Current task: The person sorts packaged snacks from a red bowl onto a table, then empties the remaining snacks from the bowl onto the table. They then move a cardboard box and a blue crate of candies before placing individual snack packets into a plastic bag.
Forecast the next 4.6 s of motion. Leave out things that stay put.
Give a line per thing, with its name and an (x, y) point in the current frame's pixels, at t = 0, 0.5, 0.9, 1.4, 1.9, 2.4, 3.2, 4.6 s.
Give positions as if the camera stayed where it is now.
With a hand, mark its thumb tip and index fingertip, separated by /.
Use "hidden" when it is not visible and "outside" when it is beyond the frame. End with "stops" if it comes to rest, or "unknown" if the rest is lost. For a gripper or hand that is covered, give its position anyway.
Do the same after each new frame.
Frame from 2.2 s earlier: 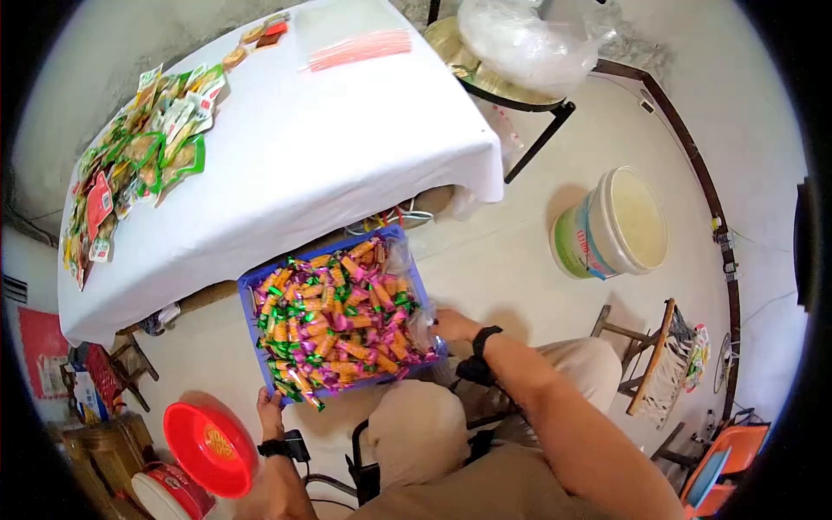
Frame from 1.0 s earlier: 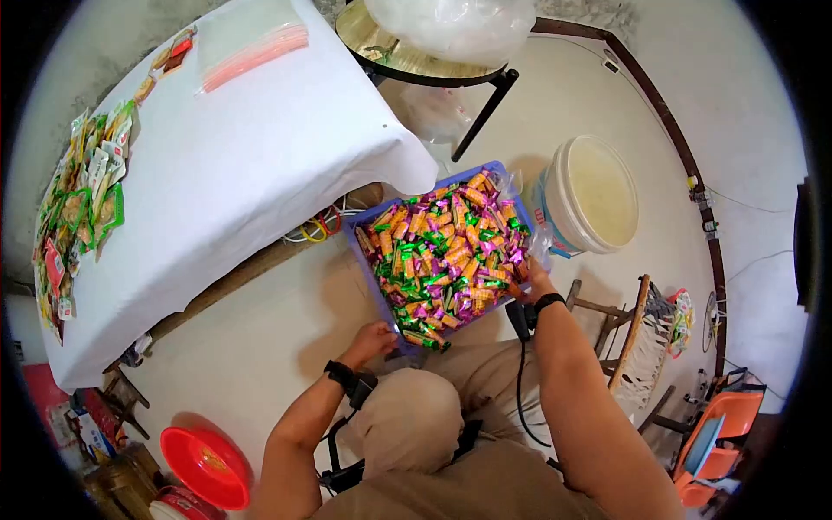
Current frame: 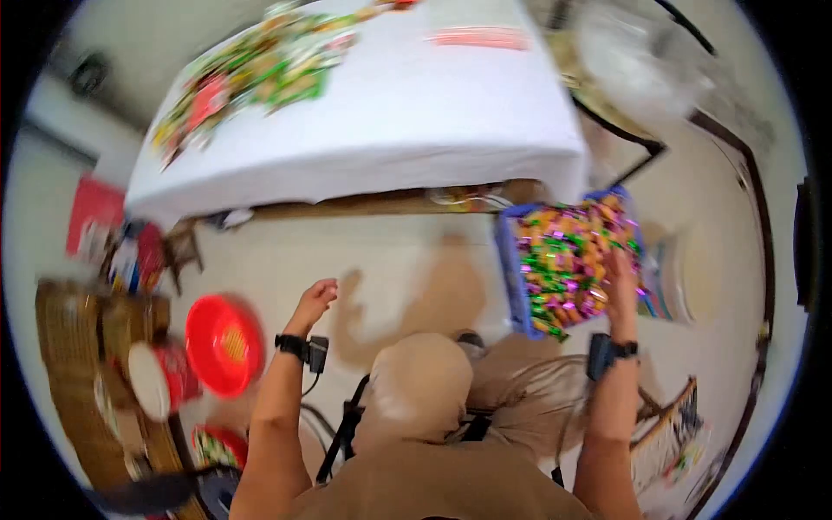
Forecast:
large red basin with gold emblem: (224, 344) (224, 344) (224, 344) (224, 344) (224, 344) (224, 344) (225, 336) (171, 267)
right hand: (618, 249)/(606, 241) (532, 246)/(538, 214) (450, 189)/(449, 170) (487, 145)/(450, 102) (492, 151)/(458, 111) (508, 150)/(492, 117) (434, 168)/(420, 115) (201, 230)/(209, 222)

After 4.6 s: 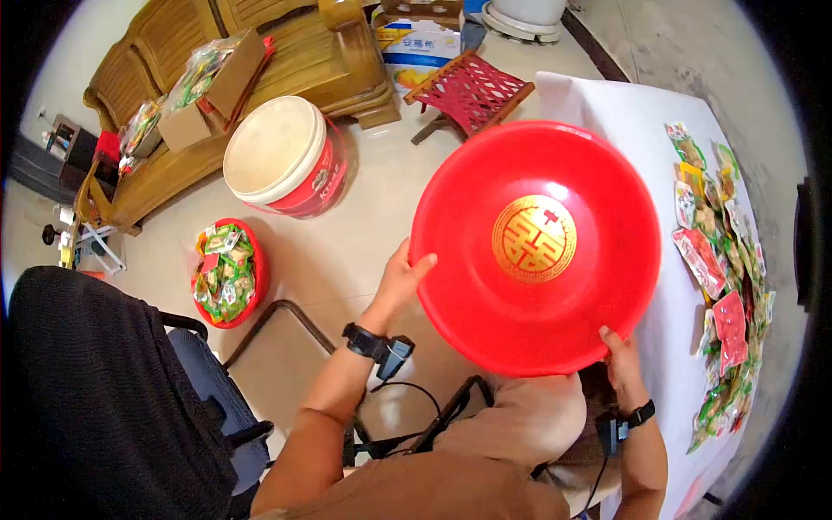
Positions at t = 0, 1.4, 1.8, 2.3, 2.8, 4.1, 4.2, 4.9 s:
large red basin with gold emblem: (534, 247) (704, 269) (709, 273) (685, 288) (579, 243) (645, 299) stops
white bucket with red label: (283, 157) (309, 156) (355, 168) (481, 253) (594, 339) stops
left hand: (435, 253)/(426, 229) (345, 180)/(312, 153) (403, 192)/(404, 195) (576, 370)/(574, 328) (541, 347)/(524, 323) unknown
right hand: (604, 325)/(603, 312) (750, 400)/(755, 383) unknown

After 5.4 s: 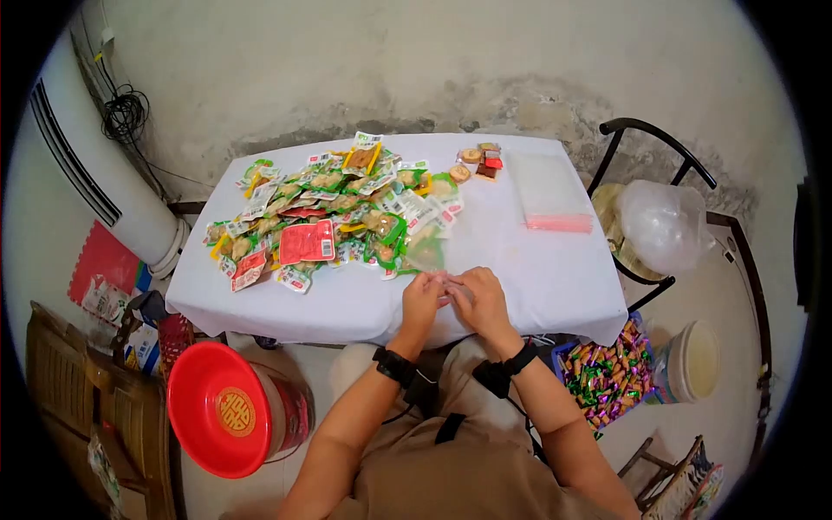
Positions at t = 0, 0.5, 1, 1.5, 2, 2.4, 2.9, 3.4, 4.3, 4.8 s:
clear zip bag: (435, 247) (444, 247) (444, 247) (454, 250) (474, 251) (483, 254) (488, 246) (491, 243) (497, 248) (505, 259)
green snack packet: (385, 226) (385, 226) (385, 226) (385, 226) (385, 226) (385, 226) (385, 226) (373, 227) (511, 323) (516, 285)
left hand: (439, 274)/(443, 272) (436, 276)/(446, 271) (439, 273)/(442, 275) (446, 275)/(448, 281) (450, 282)/(454, 284) (455, 283)/(456, 282) (432, 266)/(418, 253) (366, 236)/(357, 228) (457, 274)/(451, 255) (485, 306)/(485, 298)
right hand: (455, 288)/(456, 281) (456, 286)/(460, 284) (458, 292)/(460, 288) (458, 298)/(462, 289) (471, 296)/(475, 290) (514, 257)/(515, 246) (517, 267)/(516, 259) (505, 284)/(505, 271) (533, 319)/(523, 314) (528, 294)/(522, 285)

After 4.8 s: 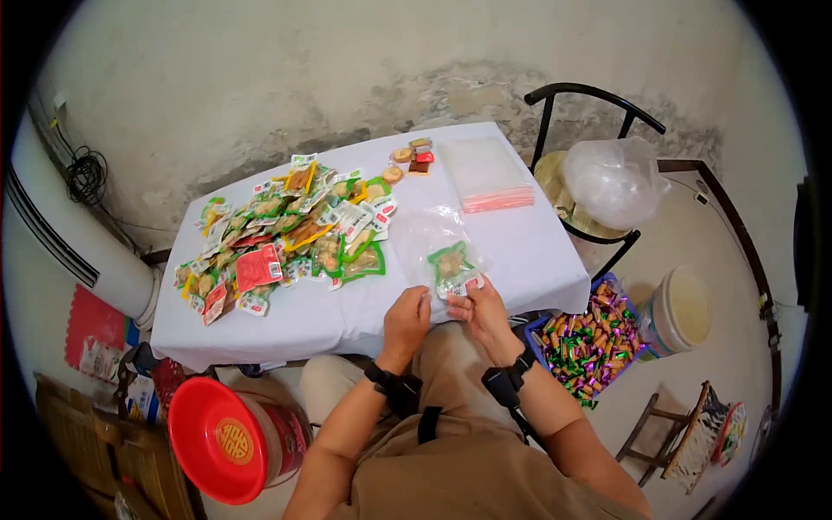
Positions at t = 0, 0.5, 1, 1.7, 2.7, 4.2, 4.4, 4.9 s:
clear zip bag: (435, 247) (433, 247) (427, 243) (420, 239) (401, 254) (432, 242) (443, 242) (432, 250)
green snack packet: (455, 270) (449, 247) (438, 229) (432, 221) stops
green snack packet: (363, 238) (363, 238) (363, 238) (363, 238) (361, 226) (427, 254) (453, 252) (419, 258)
left hand: (426, 297)/(425, 289) (432, 300)/(431, 292) (434, 298)/(434, 291) (420, 287)/(419, 277) (420, 292)/(420, 284) (446, 287)/(444, 276) (476, 289)/(474, 276) (471, 302)/(464, 293)
right hand: (469, 278)/(463, 269) (504, 254)/(468, 248) (501, 241)/(461, 239) (480, 249)/(460, 252) (381, 213)/(382, 212) (456, 262)/(452, 255) (482, 257)/(479, 254) (450, 261)/(449, 262)

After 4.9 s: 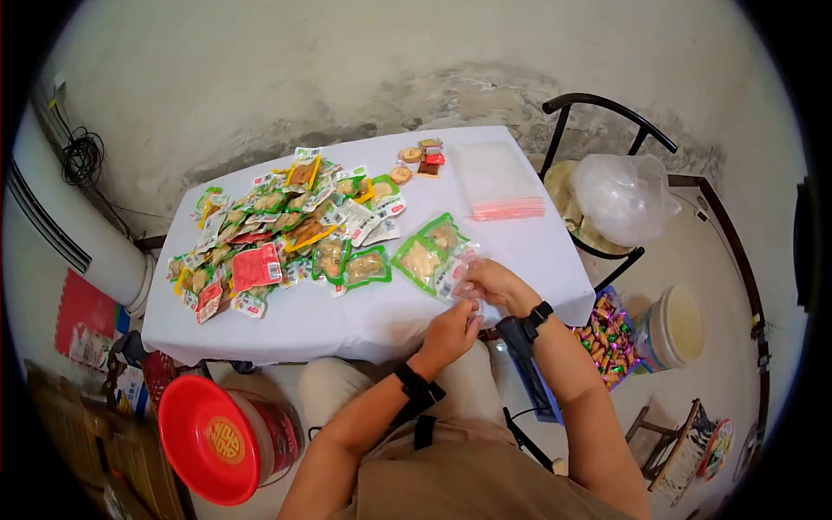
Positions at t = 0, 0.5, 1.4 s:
left hand: (480, 316)/(473, 306) (472, 305)/(468, 300) (454, 314)/(457, 297)
right hand: (459, 271)/(458, 272) (470, 250)/(468, 235) (377, 224)/(381, 226)

